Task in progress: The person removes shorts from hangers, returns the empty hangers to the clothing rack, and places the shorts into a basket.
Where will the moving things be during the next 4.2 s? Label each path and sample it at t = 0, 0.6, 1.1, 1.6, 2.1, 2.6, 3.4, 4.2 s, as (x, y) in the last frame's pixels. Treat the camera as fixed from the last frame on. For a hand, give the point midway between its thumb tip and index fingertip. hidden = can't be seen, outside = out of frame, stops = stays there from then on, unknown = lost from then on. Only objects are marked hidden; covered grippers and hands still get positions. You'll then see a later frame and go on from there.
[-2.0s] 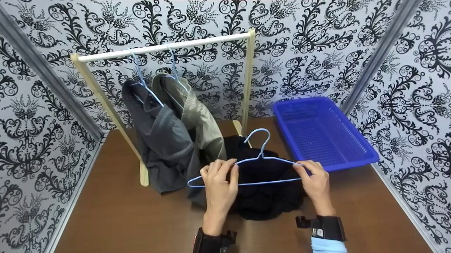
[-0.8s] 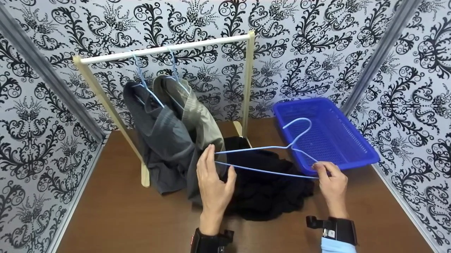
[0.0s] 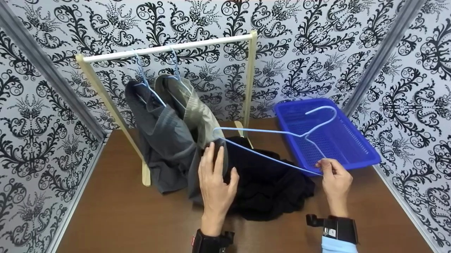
light blue wire hanger: (297, 136) (285, 125) (272, 114) (264, 105) (252, 99) (244, 84) (237, 66) (236, 75)
left hand: (229, 159) (238, 163) (242, 164) (246, 165) (247, 166) (249, 167) (248, 169) (245, 169)
right hand: (324, 162) (315, 157) (306, 149) (300, 140) (293, 131) (287, 115) (278, 97) (277, 106)

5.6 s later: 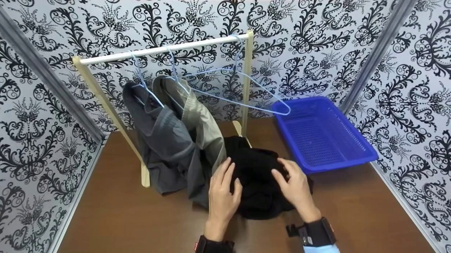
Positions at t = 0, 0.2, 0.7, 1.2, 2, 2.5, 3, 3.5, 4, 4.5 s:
black shorts: (262, 180) (262, 180) (262, 180) (262, 180) (262, 180) (262, 180) (262, 180) (273, 157) (272, 159) (276, 166)
left hand: (237, 173) (237, 174) (238, 177) (240, 181) (239, 186) (240, 187) (243, 188) stops
right hand: (277, 166) (276, 172) (271, 182) (266, 188) (256, 191) (252, 184) (247, 181) (244, 183) (249, 186) (260, 189)

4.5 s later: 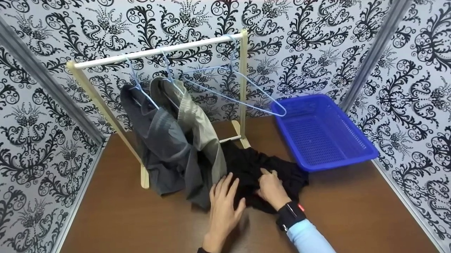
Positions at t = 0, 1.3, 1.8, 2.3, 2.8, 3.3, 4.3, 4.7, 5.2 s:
black shorts: (261, 169) (263, 172) (260, 165) (266, 154) (276, 144) (298, 136) (316, 124) (313, 129) (308, 133)
left hand: (242, 190) (245, 188) (250, 182) (251, 178) (255, 174) (256, 172) (264, 172) stops
right hand: (259, 189) (282, 181) (284, 174) (294, 168) (310, 159) (330, 154) (344, 138) (339, 140) (331, 146)

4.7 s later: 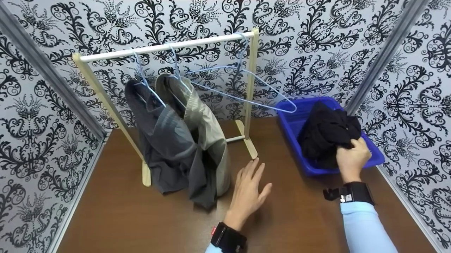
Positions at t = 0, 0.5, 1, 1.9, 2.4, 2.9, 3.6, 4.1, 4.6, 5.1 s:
black shorts: (328, 134) (324, 137) (326, 139) (326, 139) (333, 148) stops
left hand: (268, 176) (267, 176) (264, 177) (264, 180) (260, 180) (253, 178) (242, 177) (239, 174) (230, 168) (215, 155)
right hand: (346, 145) (338, 150) (332, 153) (325, 156) (320, 151) (322, 146) (309, 136) (291, 128) (272, 132) (262, 141)

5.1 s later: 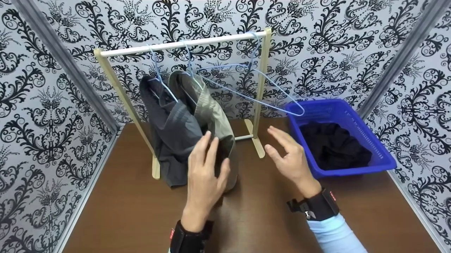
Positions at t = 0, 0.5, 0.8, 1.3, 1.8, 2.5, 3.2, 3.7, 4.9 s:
dark gray shorts: (176, 136) (176, 136) (176, 136) (176, 136) (171, 133) (172, 131) (186, 135) (189, 134) (175, 125)
left hand: (223, 150) (208, 132) (210, 129) (205, 125) (198, 127) (189, 121) (191, 116) (194, 114) (203, 119)
right hand: (270, 139) (266, 148) (263, 148) (255, 148) (254, 153) (252, 156) stops

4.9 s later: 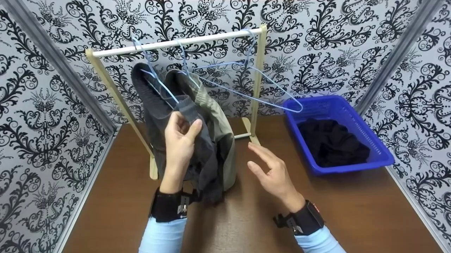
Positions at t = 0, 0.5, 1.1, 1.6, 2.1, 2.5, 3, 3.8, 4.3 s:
dark gray shorts: (169, 126) (173, 137) (183, 152) (192, 162) (204, 170) (210, 177) (210, 179) (226, 180) (231, 182)
light blue wire hanger: (155, 76) (165, 90) (177, 113) (188, 130) (208, 143) (219, 152) (227, 154) (234, 160) (242, 161)
left hand: (199, 119) (212, 132) (231, 146) (245, 154) (263, 165) (271, 174) (263, 177) (201, 162) (195, 163)
right hand: (251, 156) (253, 157) (257, 158) (252, 165) (261, 172) (272, 172) (280, 174) (284, 177) (291, 176)

